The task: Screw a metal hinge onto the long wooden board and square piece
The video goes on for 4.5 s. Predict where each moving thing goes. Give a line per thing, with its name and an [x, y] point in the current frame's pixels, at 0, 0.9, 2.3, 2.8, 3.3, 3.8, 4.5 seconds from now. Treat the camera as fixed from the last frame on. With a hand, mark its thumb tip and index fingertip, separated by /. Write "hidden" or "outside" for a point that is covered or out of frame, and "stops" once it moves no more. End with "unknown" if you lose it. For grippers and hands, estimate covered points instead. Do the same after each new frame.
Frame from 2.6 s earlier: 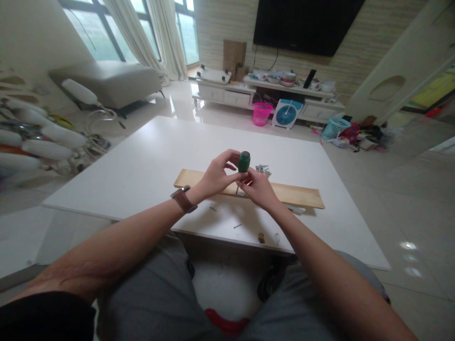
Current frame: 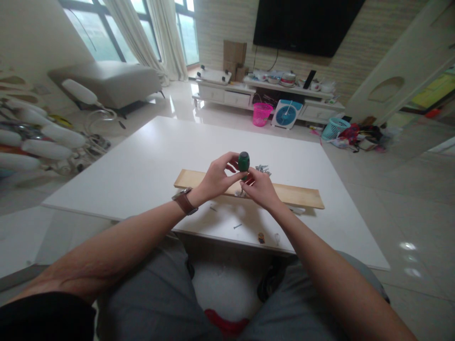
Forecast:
green-handled screwdriver: [243, 167] [244, 167] [301, 164] [297, 166] [300, 168] [301, 174] [289, 177]
small metal screw: [237, 226] [237, 226] hidden [238, 230] hidden hidden [253, 204]
left hand: [248, 174]/[244, 162] [245, 175]/[245, 162] [237, 227]/[232, 223] [233, 228]/[233, 228] [238, 221]/[237, 223] [244, 210]/[253, 206] [251, 207]/[261, 195]
right hand: [243, 183]/[241, 179] [243, 184]/[240, 182] [286, 168]/[297, 167] [285, 174]/[292, 169] [286, 176]/[293, 173] [285, 179]/[290, 174] [272, 185]/[278, 176]

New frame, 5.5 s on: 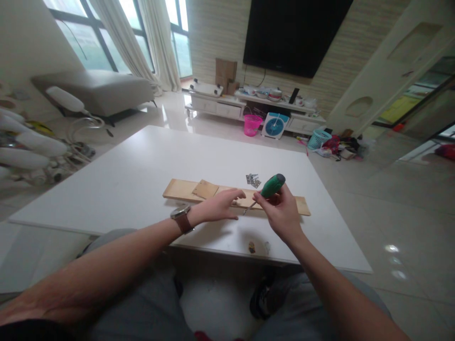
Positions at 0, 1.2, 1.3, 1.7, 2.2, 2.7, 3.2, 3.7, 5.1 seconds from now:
green-handled screwdriver: [269, 189] [266, 188] [266, 188] [268, 188] [276, 185] [274, 183] [270, 183] [273, 183] [259, 183]
square wooden piece: [205, 189] [221, 185] [222, 185] [218, 179] [226, 233] [225, 234] [226, 229] [227, 223] [230, 219]
small metal screw: [245, 212] [246, 209] [246, 210] [245, 210] [251, 207] [251, 206] [247, 206] [248, 206] [236, 208]
left hand: [237, 216]/[244, 201] [220, 197]/[229, 169] [222, 196]/[229, 168] [218, 184]/[220, 165] [230, 231]/[234, 217] [228, 229]/[224, 209] [230, 226]/[225, 210] [230, 222]/[228, 210] [229, 209]/[231, 209]
right hand: [253, 195]/[263, 192] [253, 192]/[261, 191] [253, 192]/[261, 191] [253, 191]/[262, 190] [261, 188]/[271, 188] [259, 188]/[268, 187] [255, 188]/[264, 186] [256, 189]/[266, 187] [245, 189]/[255, 187]

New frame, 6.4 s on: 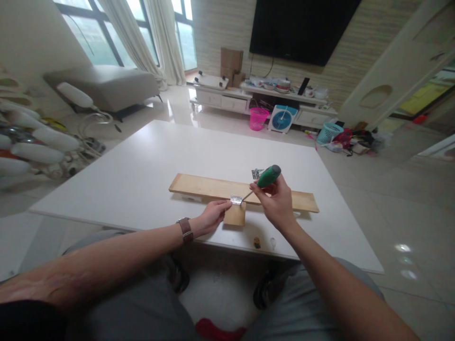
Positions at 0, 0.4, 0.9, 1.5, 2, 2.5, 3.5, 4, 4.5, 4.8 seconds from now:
green-handled screwdriver: [265, 179] [263, 180] [259, 176] [252, 169] [252, 170] [250, 172] stops
right hand: [250, 185]/[260, 183] [249, 186]/[258, 183] [247, 182]/[256, 168] [248, 176]/[254, 149] [247, 173]/[250, 151] [252, 170]/[249, 152] [256, 171]/[255, 153] stops

